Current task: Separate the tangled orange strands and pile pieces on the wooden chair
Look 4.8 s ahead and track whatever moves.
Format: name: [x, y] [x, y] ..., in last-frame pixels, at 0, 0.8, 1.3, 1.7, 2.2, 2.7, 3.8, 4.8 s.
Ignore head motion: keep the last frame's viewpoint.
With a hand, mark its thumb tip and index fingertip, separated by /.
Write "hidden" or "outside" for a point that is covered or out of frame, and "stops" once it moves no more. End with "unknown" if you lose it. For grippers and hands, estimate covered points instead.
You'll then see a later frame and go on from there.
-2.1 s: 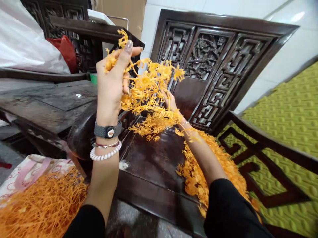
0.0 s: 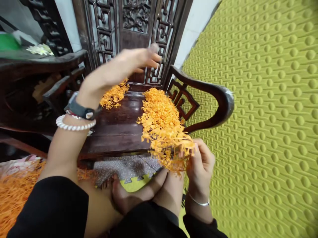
branching orange sprig: [171, 147] [183, 153] [205, 161] [186, 149] [206, 184] [181, 168] [158, 133] [200, 194]
left hand: [150, 46]/[154, 58] [189, 148]/[190, 152] [185, 161]/[189, 158] [173, 134]/[172, 140] [173, 181]/[163, 194] [163, 166]/[154, 184] [153, 133]/[149, 153] [179, 195]/[163, 211]
right hand: [190, 144]/[182, 148] [189, 156]/[185, 155] [198, 157]/[186, 150] [200, 147]/[197, 146] [261, 167]/[232, 183] [283, 155]/[243, 157] [161, 153]/[157, 123] [284, 170]/[249, 200]

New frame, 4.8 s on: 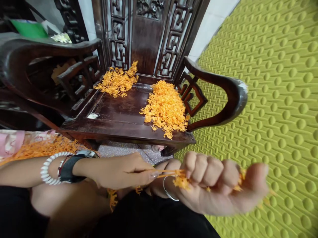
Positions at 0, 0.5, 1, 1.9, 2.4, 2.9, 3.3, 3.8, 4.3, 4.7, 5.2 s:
branching orange sprig: [176, 177] [183, 211] [156, 180] [142, 129] [174, 148] [166, 152] [151, 159] [160, 181] [143, 170] [140, 150] [130, 132]
left hand: [157, 176]/[140, 187] [148, 202]/[126, 206] [136, 172]/[117, 194] [132, 131]/[128, 140] [148, 150]/[137, 160] [138, 155]/[126, 166] [132, 157]/[120, 166] [136, 174]/[115, 185] [133, 160]/[110, 175] [133, 147]/[114, 167] [131, 132]/[116, 149]

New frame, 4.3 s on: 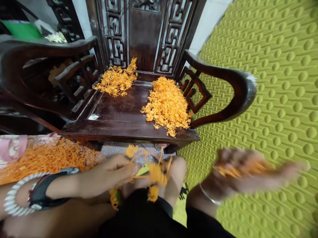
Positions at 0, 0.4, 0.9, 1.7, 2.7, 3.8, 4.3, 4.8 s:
branching orange sprig: [149, 172] [145, 151] [133, 134] [160, 160] [155, 153] [160, 169] [157, 181] [153, 180]
left hand: [138, 163]/[115, 179] [137, 149]/[118, 171] [134, 133]/[120, 152] [159, 157]/[142, 169] [145, 160]/[127, 176] [156, 174]/[133, 178] [153, 181]/[127, 190] [143, 185]/[120, 193]
right hand: [289, 145]/[248, 168] [199, 96]/[192, 106] [191, 77]/[176, 86] [186, 130]/[176, 154] unknown

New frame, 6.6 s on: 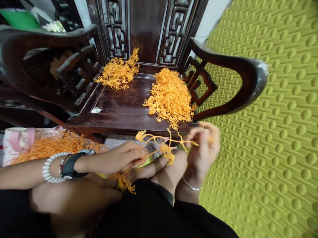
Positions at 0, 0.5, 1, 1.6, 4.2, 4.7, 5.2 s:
branching orange sprig: [159, 145] [160, 169] [149, 144] [155, 143] [41, 157] hidden hidden
left hand: [149, 152]/[133, 166] [154, 165]/[138, 172] [136, 144]/[119, 163] [146, 143]/[137, 160] [55, 146]/[49, 143] outside [52, 109]/[60, 97]
right hand: [211, 132]/[202, 134] [154, 140]/[155, 153] unknown

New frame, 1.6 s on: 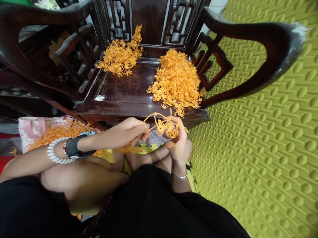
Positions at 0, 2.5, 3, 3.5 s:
branching orange sprig: [161, 126] [54, 143] hidden hidden
left hand: [151, 126]/[144, 143] [65, 133]/[59, 130] outside [55, 92]/[61, 79]

